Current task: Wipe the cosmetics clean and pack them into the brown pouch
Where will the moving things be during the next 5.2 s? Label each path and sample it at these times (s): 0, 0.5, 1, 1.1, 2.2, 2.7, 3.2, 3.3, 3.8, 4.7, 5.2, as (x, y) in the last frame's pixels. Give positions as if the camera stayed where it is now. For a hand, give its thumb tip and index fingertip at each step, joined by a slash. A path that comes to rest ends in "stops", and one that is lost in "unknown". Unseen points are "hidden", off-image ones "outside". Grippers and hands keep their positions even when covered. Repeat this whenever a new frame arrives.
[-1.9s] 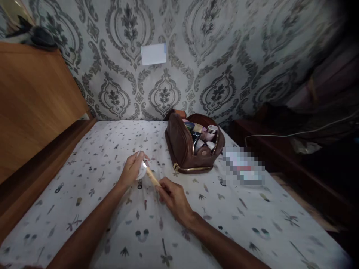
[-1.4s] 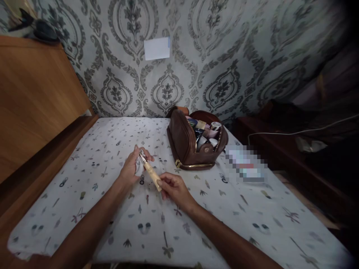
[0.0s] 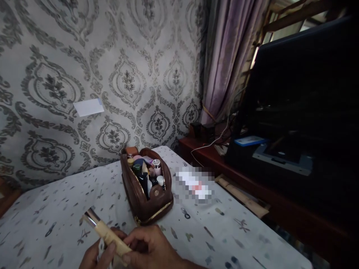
slim beige tube with silver cap: (109, 236) (163, 168) (159, 150) (158, 149) (146, 156) (146, 158) hidden hidden hidden hidden hidden
white wipe: hidden (114, 183) (120, 188) (119, 187) (120, 194) (122, 188) hidden hidden hidden hidden hidden
right hand: (119, 261)/(120, 256) (168, 177)/(167, 183) (166, 152)/(165, 157) (165, 151)/(164, 156) (147, 157)/(153, 162) (156, 144)/(154, 143) (146, 151)/(144, 154) (145, 152)/(144, 155) (138, 151)/(142, 151) (137, 155)/(139, 153) (139, 157)/(139, 151)

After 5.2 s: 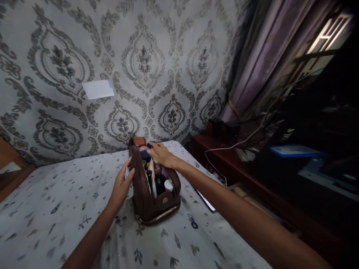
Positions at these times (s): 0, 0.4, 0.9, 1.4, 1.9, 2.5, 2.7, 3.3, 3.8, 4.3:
left hand: (134, 168)/(133, 157) (134, 168)/(132, 157) (133, 169)/(132, 157) (132, 169)/(130, 158) (134, 170)/(132, 159) (135, 173)/(134, 161) (135, 173)/(134, 161) (137, 177)/(136, 164) stops
right hand: (148, 152)/(148, 144) (152, 148)/(149, 143) (146, 166)/(147, 149) (145, 160)/(149, 150) (147, 150)/(149, 146) (161, 176)/(160, 156) (152, 189)/(158, 163) (156, 172)/(151, 162) (154, 171)/(151, 159) (154, 169)/(151, 159)

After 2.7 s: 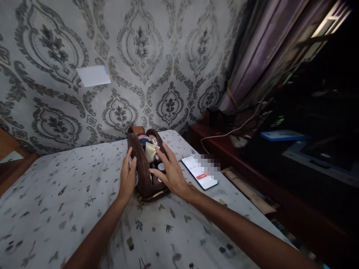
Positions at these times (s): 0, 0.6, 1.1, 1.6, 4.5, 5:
left hand: (135, 156)/(134, 146) (137, 159)/(135, 149) (137, 159)/(136, 149) (138, 159)/(136, 148) (134, 118)/(135, 120) (141, 123)/(141, 124)
right hand: (151, 170)/(156, 147) (155, 156)/(150, 147) (153, 155)/(150, 144) (153, 153)/(150, 145) (142, 162)/(144, 147) (142, 163)/(144, 147)

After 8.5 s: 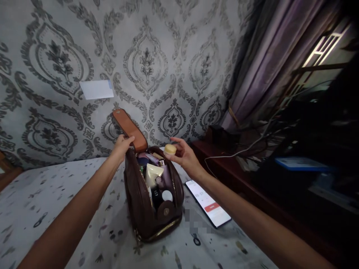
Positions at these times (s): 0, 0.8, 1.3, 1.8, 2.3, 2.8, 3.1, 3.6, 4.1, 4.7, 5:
brown leather pouch: (153, 194) (157, 199) (157, 199) (159, 198) (158, 197) (159, 196) (158, 196) (155, 194) (154, 194) (151, 192) (151, 191)
small round jar with yellow lid: (170, 151) (156, 154) (150, 147) (151, 153) (148, 154) (149, 157) (150, 157) (152, 157) (150, 155) stops
left hand: (136, 137)/(132, 136) (159, 155)/(160, 150) (155, 146)/(153, 146) (154, 152)/(151, 152) (150, 155)/(149, 153) (148, 158)/(153, 155) (152, 160)/(156, 163) (135, 141)/(137, 141) (138, 148)/(140, 150) (145, 155)/(145, 148) (146, 159)/(145, 155)
right hand: (166, 156)/(169, 141) (155, 162)/(157, 143) (173, 150)/(170, 145) (169, 153)/(165, 150) (168, 153)/(163, 152) (167, 154)/(163, 153) (167, 154)/(162, 153) (161, 157)/(156, 153) (147, 156)/(148, 155) (145, 152)/(145, 145) (148, 152)/(149, 146)

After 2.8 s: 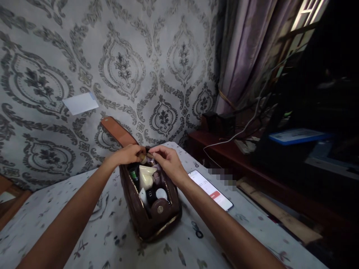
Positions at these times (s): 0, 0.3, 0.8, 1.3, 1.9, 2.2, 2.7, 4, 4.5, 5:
left hand: (139, 160)/(145, 156) (143, 162)/(148, 163) (123, 146)/(125, 146) (127, 153)/(131, 154) (134, 158)/(135, 151) (138, 161)/(137, 158) (133, 162)/(137, 157) (121, 148)/(119, 147) (128, 149)/(130, 147) (131, 151)/(133, 149)
right hand: (152, 153)/(148, 153) (152, 153)/(148, 153) (150, 157)/(144, 155) (138, 158)/(139, 157) (135, 155)/(136, 148) (139, 154)/(139, 148) (138, 156)/(137, 154) (144, 151)/(142, 147) (140, 152)/(138, 148) (139, 153)/(136, 153)

